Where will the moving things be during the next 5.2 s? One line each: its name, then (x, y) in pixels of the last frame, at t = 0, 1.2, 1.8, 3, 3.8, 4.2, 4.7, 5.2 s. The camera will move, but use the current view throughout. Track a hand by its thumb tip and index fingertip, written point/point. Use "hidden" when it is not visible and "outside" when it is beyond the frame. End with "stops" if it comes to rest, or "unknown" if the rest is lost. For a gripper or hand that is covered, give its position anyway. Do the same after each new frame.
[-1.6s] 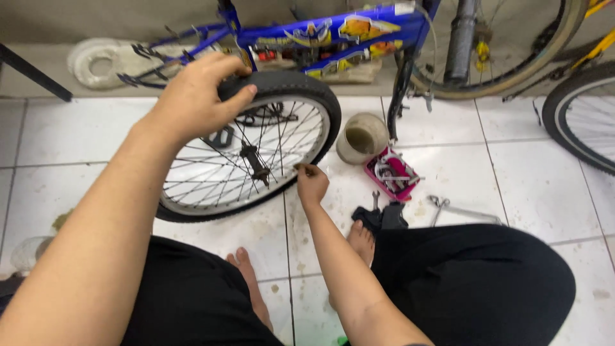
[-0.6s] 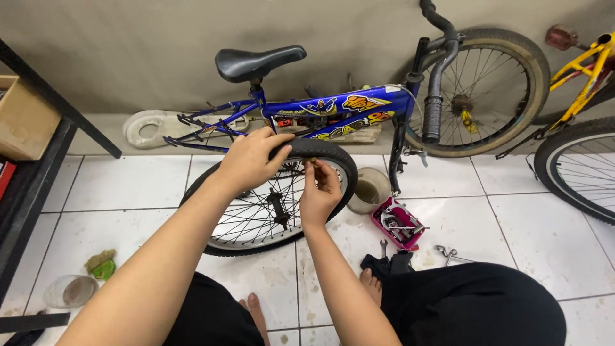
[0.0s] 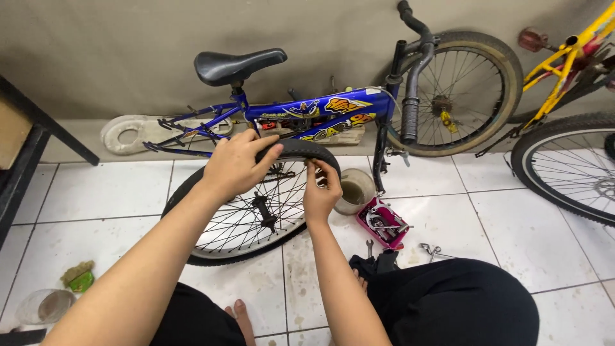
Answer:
small olive-brown scouring pad: (313, 164) (313, 167) hidden hidden (303, 173) (310, 170) (312, 168) (312, 177)
left hand: (280, 146)/(278, 141) (279, 145)/(272, 145) (266, 138)/(261, 164) (271, 147)/(271, 147) (262, 160)/(261, 136) (255, 159)/(256, 134) (256, 161)/(256, 136) (245, 165)/(245, 137)
right hand: (309, 164)/(314, 161) (304, 164)/(309, 163) (266, 170)/(270, 169) (243, 182)/(245, 185) (296, 163)/(300, 165) (306, 165)/(310, 167) (311, 164)/(314, 166) (310, 168)/(313, 171)

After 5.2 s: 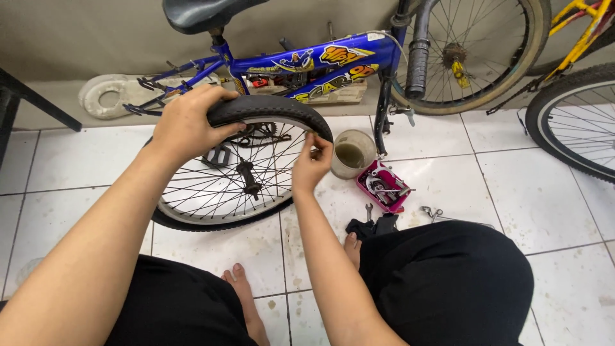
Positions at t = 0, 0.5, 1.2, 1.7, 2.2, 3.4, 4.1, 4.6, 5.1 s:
bicycle wheel with black tire and silver rim: (245, 171) (249, 175) (249, 174) (251, 175) (250, 173) (243, 169) (242, 165) (232, 170) (222, 173)
small olive-brown scouring pad: (312, 144) (307, 143) (325, 159) (306, 152) (276, 141) (316, 168) (293, 195) (276, 208) (251, 219)
left hand: (237, 131)/(234, 99) (240, 133)/(237, 104) (256, 134)/(237, 98) (245, 132)/(237, 104) (248, 134)/(246, 106) (234, 119)/(226, 94) (245, 118)/(233, 96) (243, 119)/(228, 100) (239, 122)/(226, 101)
right hand: (310, 134)/(313, 137) (303, 130)/(306, 134) (323, 155)/(324, 159) (314, 136)/(316, 139) (267, 130)/(271, 133) (316, 165)/(315, 168) (291, 193)/(291, 197) (273, 206)/(273, 209) (246, 220)/(246, 218)

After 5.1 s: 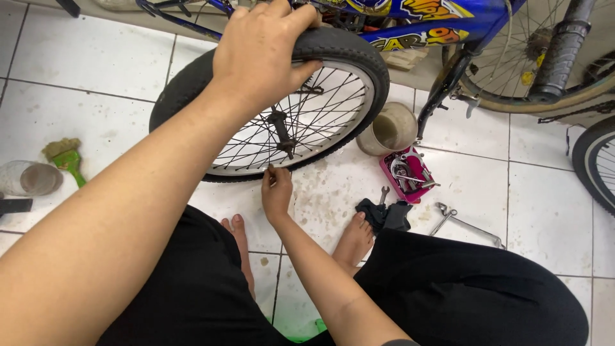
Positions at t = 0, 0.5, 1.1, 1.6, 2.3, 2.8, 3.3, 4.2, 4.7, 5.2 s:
bicycle wheel with black tire and silver rim: (277, 121) (281, 123) (286, 115) (291, 122) (294, 122) (298, 124) (305, 127) (305, 129) (297, 122) (296, 117)
small olive-brown scouring pad: (271, 173) (266, 169) (276, 167) (280, 167) (282, 171) (273, 167) (275, 178) (264, 165) (278, 173) (287, 169)
left hand: (313, 61)/(310, 28) (315, 71)/(319, 21) (324, 52)/(319, 25) (317, 61)/(324, 31) (320, 67)/(331, 38) (326, 88)/(337, 60) (322, 112)/(338, 83) (334, 99)/(345, 73) (304, 72)/(317, 37) (319, 69)/(298, 42)
right hand: (266, 172)/(266, 171) (254, 177)/(260, 170) (272, 171)/(275, 169) (277, 170)/(278, 161) (285, 178)/(285, 169) (275, 177)/(272, 166) (274, 179)/(272, 170) (264, 169)/(262, 161) (279, 179)/(275, 167) (288, 176)/(286, 166)

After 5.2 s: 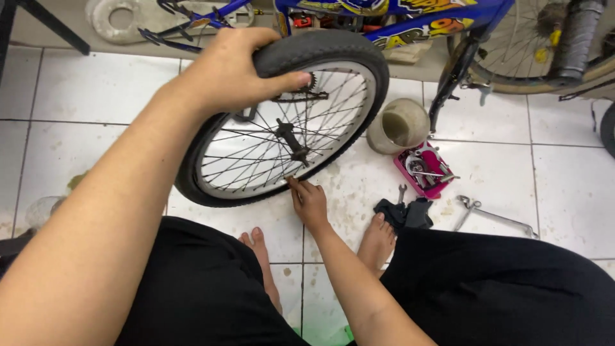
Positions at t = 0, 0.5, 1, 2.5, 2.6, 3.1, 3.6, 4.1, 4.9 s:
bicycle wheel with black tire and silver rim: (286, 132) (299, 124) (300, 118) (306, 126) (304, 120) (311, 118) stops
small olive-brown scouring pad: (290, 181) (300, 168) (300, 163) (323, 154) (322, 150) (336, 159) (332, 145) (323, 154) (330, 156)
left hand: (302, 81)/(279, 57) (321, 96)/(311, 66) (336, 87)/(312, 61) (332, 81)/(314, 58) (333, 78)/(312, 58) (327, 74)/(317, 46) (332, 70)/(316, 42) (326, 73)/(314, 46) (334, 74)/(316, 46)
right hand: (292, 188)/(289, 178) (298, 173)/(298, 165) (298, 165)/(297, 159) (324, 159)/(323, 149) (323, 160)/(322, 151) (334, 165)/(332, 157) (332, 152)/(332, 145) (324, 162)/(325, 154) (328, 159)/(331, 151)

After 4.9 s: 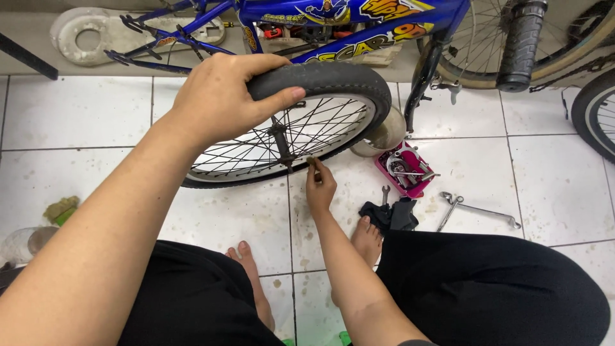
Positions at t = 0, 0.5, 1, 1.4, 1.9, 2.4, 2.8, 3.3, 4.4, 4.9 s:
bicycle wheel with black tire and silver rim: (280, 135) (282, 134) (271, 135) (275, 139) (275, 141) (268, 137) (268, 139) (270, 140) (276, 138) (270, 134)
small olive-brown scouring pad: (312, 163) (312, 170) (296, 168) (298, 168) (289, 173) (276, 174) (274, 171) (264, 173) (382, 135) (353, 157)
left hand: (299, 90)/(280, 63) (299, 91)/(284, 67) (300, 88)/(283, 62) (300, 94)/(287, 63) (300, 97)/(289, 64) (301, 89)/(278, 57) (301, 91)/(279, 59) (304, 93)/(282, 63) (282, 79)/(261, 56) (292, 82)/(274, 49)
right hand: (310, 167)/(313, 158) (312, 174)/(310, 168) (295, 168)/(293, 165) (297, 172)/(295, 167) (287, 172)/(282, 167) (278, 178)/(275, 170) (274, 177)/(271, 170) (264, 178)/(263, 173) (382, 141)/(381, 137) (358, 160)/(356, 158)

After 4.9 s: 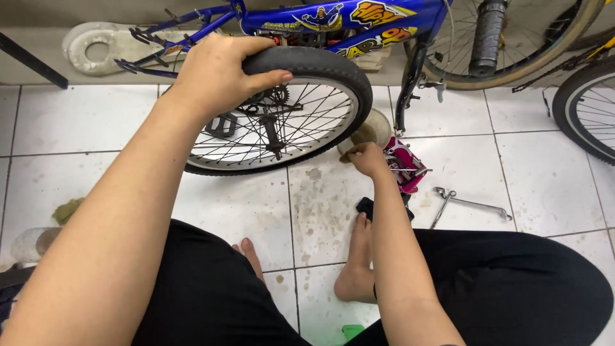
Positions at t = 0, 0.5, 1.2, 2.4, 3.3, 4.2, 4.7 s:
small olive-brown scouring pad: (348, 156) (337, 180) (335, 171) (327, 172) stops
translucent plastic tub of murky water: (365, 135) (358, 155) (340, 170) stops
left hand: (287, 77)/(271, 50) (275, 68)/(254, 46) (282, 83)/(269, 53) (288, 85)/(269, 58) (304, 93)/(280, 74) (306, 95)/(281, 78) (300, 105)/(280, 72)
right hand: (353, 158)/(352, 157) (341, 177)/(339, 178) (337, 171)/(340, 171) (325, 179)/(325, 171) (332, 159)/(331, 161) (340, 151)/(336, 162) (334, 160)/(328, 164)

